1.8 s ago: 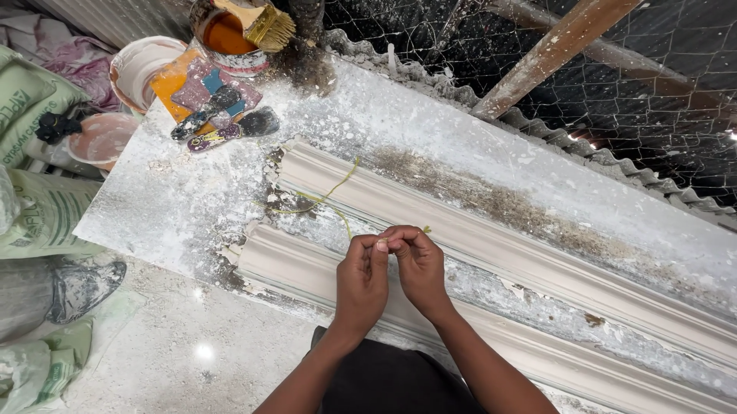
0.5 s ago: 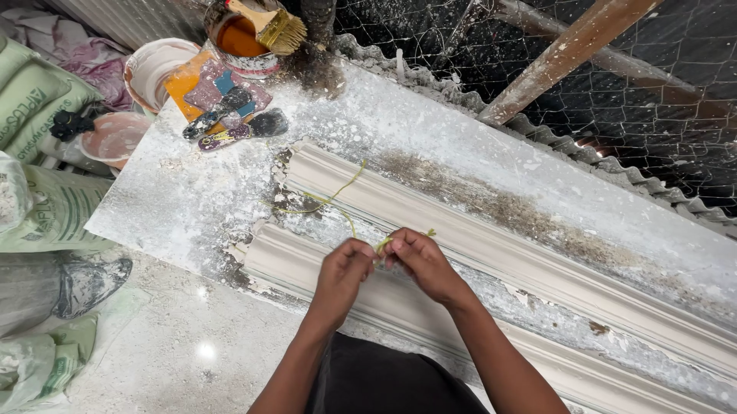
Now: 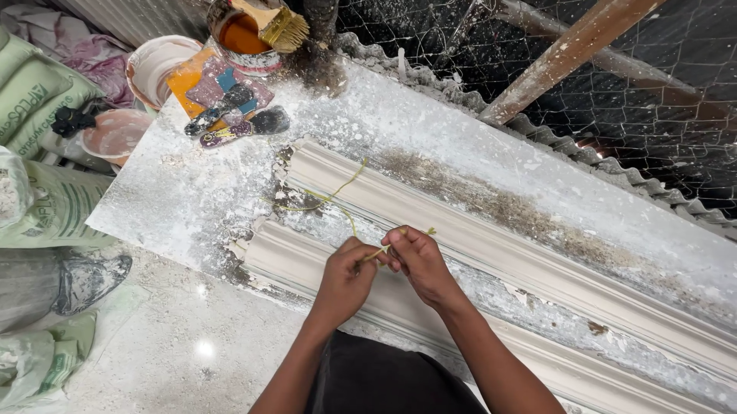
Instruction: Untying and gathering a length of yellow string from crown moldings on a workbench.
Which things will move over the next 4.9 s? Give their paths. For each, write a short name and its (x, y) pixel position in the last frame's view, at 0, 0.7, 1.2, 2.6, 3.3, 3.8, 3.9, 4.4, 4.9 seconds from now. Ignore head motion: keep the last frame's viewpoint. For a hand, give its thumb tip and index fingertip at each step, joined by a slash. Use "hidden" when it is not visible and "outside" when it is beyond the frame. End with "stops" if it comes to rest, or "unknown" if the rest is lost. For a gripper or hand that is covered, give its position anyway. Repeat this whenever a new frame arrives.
yellow string piece: (379, 252) (375, 258) (414, 268) (384, 262) hidden hidden hidden hidden hidden
yellow string piece: (332, 202) (332, 202) (332, 202) (332, 202) (331, 216) (439, 305) (456, 331) (462, 288) (453, 289)
left hand: (380, 266)/(391, 268) (368, 238)/(378, 232) (414, 290)/(421, 295) (358, 249)/(349, 242) (355, 255)/(354, 254) (428, 345)/(433, 337) (442, 359)/(463, 350) (481, 307)/(479, 308) (465, 302)/(462, 308)
right hand: (399, 235)/(385, 246) (397, 266)/(402, 273) (420, 236)/(421, 245) (409, 255)/(408, 258) (426, 252)/(422, 243) (444, 242)/(430, 252) (460, 242)/(445, 254) (478, 259)/(449, 252) (458, 265)/(434, 270)

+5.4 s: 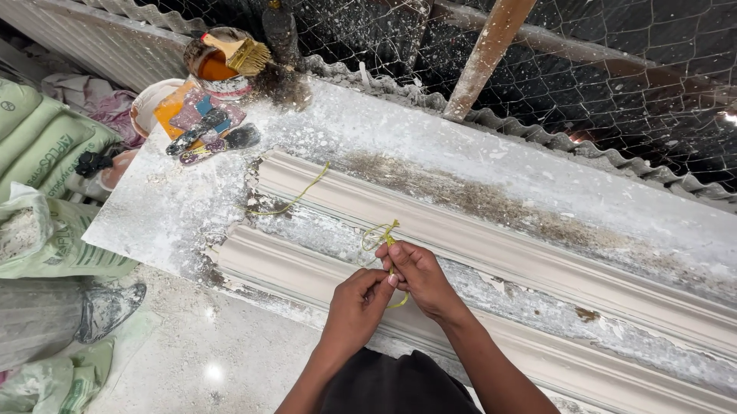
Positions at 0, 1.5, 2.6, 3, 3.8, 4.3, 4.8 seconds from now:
yellow string piece: (394, 273) (382, 236) (375, 275) (374, 281) (375, 264) (373, 260) (367, 251)
left hand: (394, 280)/(394, 283) (369, 280)/(370, 274) (368, 294)/(378, 285) (370, 261)/(376, 268) (375, 273)/(371, 261) (366, 263)/(372, 261) (365, 259)/(370, 257)
right hand: (395, 249)/(379, 257) (378, 256)/(367, 253) (377, 284)/(375, 282) (379, 268)/(383, 261) (381, 266)/(388, 264) (376, 256)/(377, 248) (375, 258)/(372, 253)

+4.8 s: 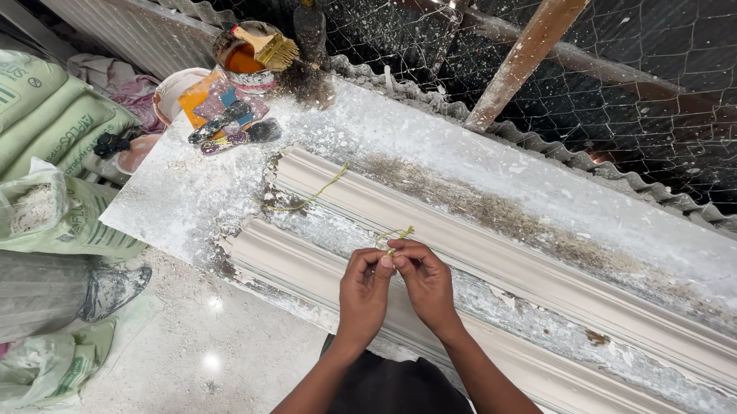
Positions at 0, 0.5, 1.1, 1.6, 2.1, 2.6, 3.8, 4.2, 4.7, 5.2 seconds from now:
yellow string piece: (390, 253) (398, 249) (411, 252) (406, 256) (403, 258) (396, 266) (402, 265) (418, 258) (393, 264) (393, 268)
left hand: (389, 261)/(393, 259) (396, 254)/(398, 254) (401, 267)/(400, 258) (385, 266)/(389, 275) (392, 280)/(403, 280) (399, 284)/(416, 282) (398, 275)/(387, 279) (371, 253)/(380, 253) (389, 267)/(382, 269) (375, 273)/(366, 262)
right hand: (398, 260)/(395, 255) (405, 256)/(402, 253) (433, 242)/(428, 238) (423, 259)/(415, 269) (410, 261)/(396, 263) (429, 249)/(420, 243) (425, 265)/(423, 266) (431, 263)/(430, 266) (405, 270)/(408, 273) (415, 264)/(413, 267)

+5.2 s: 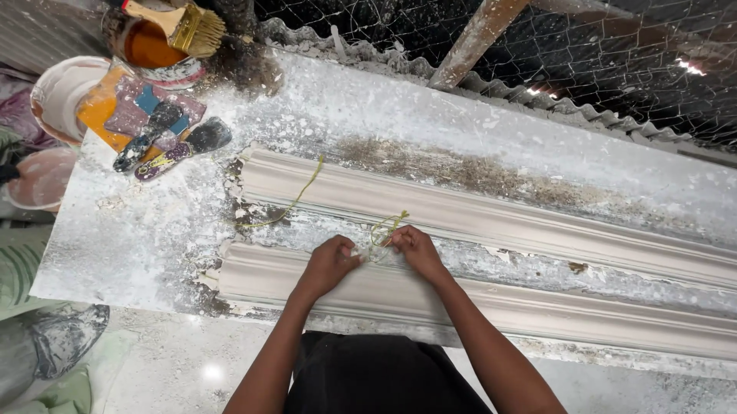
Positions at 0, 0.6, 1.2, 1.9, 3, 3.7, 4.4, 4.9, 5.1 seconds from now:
yellow string piece: (291, 206) (297, 208) (421, 270) (431, 231) (336, 316) (360, 365) outside outside outside
left hand: (359, 256)/(346, 247) (296, 216)/(296, 213) (390, 280)/(410, 278) (399, 242)/(404, 250) (309, 295)/(311, 290) (366, 339)/(365, 340) outside outside outside
right hand: (393, 235)/(391, 237) (406, 237)/(404, 228) (422, 203)/(417, 208) (418, 220)/(393, 223) (368, 266)/(355, 268) (359, 320)/(347, 326) (387, 363)/(384, 365) (346, 375)/(354, 375) (331, 370)/(336, 366)

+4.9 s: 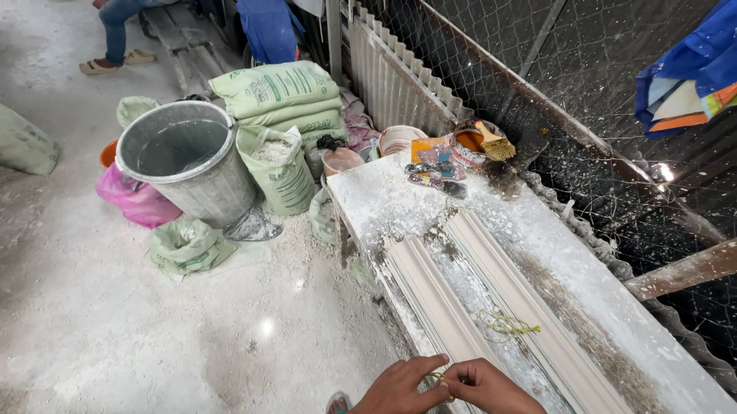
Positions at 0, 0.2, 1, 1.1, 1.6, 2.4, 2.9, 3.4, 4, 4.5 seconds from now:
yellow string piece: (436, 376) (427, 364) (410, 339) (412, 340) (410, 323) (414, 333) (415, 328) (419, 334) (445, 335) (443, 355)
left hand: (440, 398)/(446, 387) (421, 383)/(437, 372) (405, 327)/(405, 330) (407, 330)/(413, 330) (403, 331)/(404, 323) (403, 335)/(411, 338) (412, 331)/(414, 334) (421, 339)/(418, 338) (426, 347)/(429, 345) (397, 326)/(401, 365)
right hand: (444, 384)/(444, 394) (437, 371)/(439, 374) (412, 335)/(423, 330) (413, 337)/(425, 333) (415, 327)/(416, 321) (415, 339)/(413, 331) (422, 333)/(419, 330) (430, 331)/(428, 327) (429, 345)/(424, 337) (475, 354)/(469, 366)

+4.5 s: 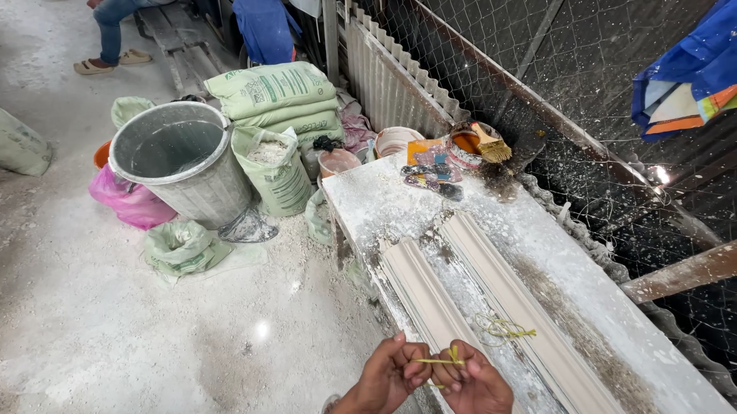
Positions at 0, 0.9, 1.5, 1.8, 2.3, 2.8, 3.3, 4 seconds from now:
yellow string piece: (443, 361) (438, 341) (451, 357) (422, 352) (454, 348) (410, 366) (475, 354) hidden
bunch of knotted yellow string loops: (507, 330) (507, 330) (507, 330) (507, 330) (507, 330) (507, 330) (507, 330) (539, 347)
left hand: (397, 332)/(401, 371) (416, 330)/(426, 325) (456, 388)/(452, 391) (408, 315)/(401, 317) (438, 358)/(450, 368) (397, 334)/(399, 330) (460, 347)/(461, 332) (485, 340)/(484, 336)
right hand: (476, 360)/(470, 372) (440, 365)/(449, 368) (462, 334)/(459, 338) (430, 373)/(440, 375) (473, 341)/(471, 342) (420, 379)/(424, 381) (491, 372)/(496, 376) (507, 356)/(512, 357)

